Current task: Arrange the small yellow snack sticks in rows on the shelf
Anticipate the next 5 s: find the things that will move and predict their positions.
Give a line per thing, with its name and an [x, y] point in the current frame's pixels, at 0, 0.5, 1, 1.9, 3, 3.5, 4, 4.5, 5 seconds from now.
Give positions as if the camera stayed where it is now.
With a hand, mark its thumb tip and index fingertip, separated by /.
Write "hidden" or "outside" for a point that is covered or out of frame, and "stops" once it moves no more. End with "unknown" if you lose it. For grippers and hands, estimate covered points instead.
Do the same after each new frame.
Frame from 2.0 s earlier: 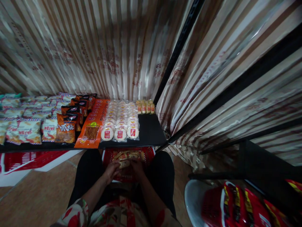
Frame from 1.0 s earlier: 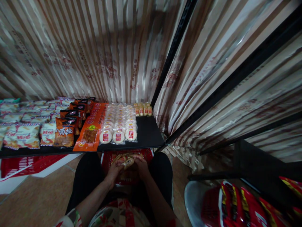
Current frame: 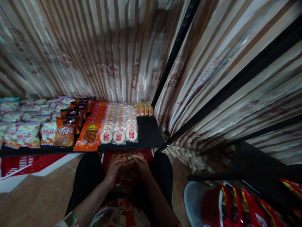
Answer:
small yellow snack stick packet: [128, 162] [128, 163] [128, 161] [132, 162] [133, 161] [135, 159] [138, 156] [144, 149] [148, 142]
left hand: [125, 163]/[125, 162] [123, 165]/[123, 163] [122, 164]/[124, 161] [127, 166]/[128, 164] [131, 163]/[130, 162] [134, 160]/[132, 160] [138, 157]/[136, 156] [144, 150]/[143, 148] [146, 144]/[145, 142]
right hand: [134, 158]/[133, 157] [137, 155]/[132, 157] [134, 160]/[132, 156] [137, 157]/[135, 159] [138, 162]/[137, 159] [137, 164]/[137, 164] [138, 162]/[138, 160] [144, 155]/[144, 151] [148, 148]/[148, 145]

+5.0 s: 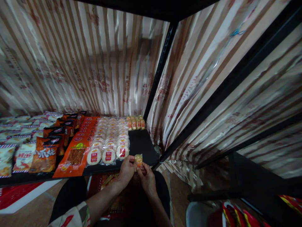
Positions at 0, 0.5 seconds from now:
small yellow snack stick packet: [139, 161] [139, 154]
left hand: [137, 163]/[136, 161] [136, 160]/[137, 154]
right hand: [139, 168]/[139, 164] [140, 160]/[140, 157]

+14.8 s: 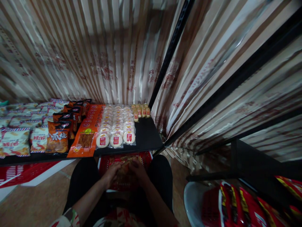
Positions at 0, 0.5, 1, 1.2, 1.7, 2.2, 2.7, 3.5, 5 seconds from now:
small yellow snack stick packet: [125, 166] [125, 168] [126, 165] [127, 164] [132, 162] [136, 159] [139, 154] [144, 146] [146, 132]
left hand: [122, 167]/[124, 165] [124, 165]/[125, 167] [127, 159]/[129, 162] [128, 157]/[129, 162] [131, 157]/[130, 160] [137, 160]/[134, 157] [140, 153]/[137, 154] [142, 145]/[142, 145] [145, 136]/[146, 133]

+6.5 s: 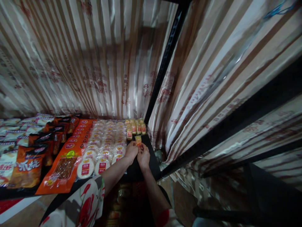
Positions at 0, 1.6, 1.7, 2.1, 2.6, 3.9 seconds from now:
small yellow snack stick packet: [138, 141] [136, 132] stops
left hand: [137, 149]/[140, 144] [137, 142]/[139, 137] [137, 142]/[139, 136] [137, 142]/[140, 137] [144, 142]/[145, 133] [139, 145]/[142, 138]
right hand: [141, 149]/[140, 144] [137, 142]/[139, 135] [137, 142]/[138, 135] [137, 142]/[137, 135] [136, 142]/[136, 136] [134, 143]/[134, 136]

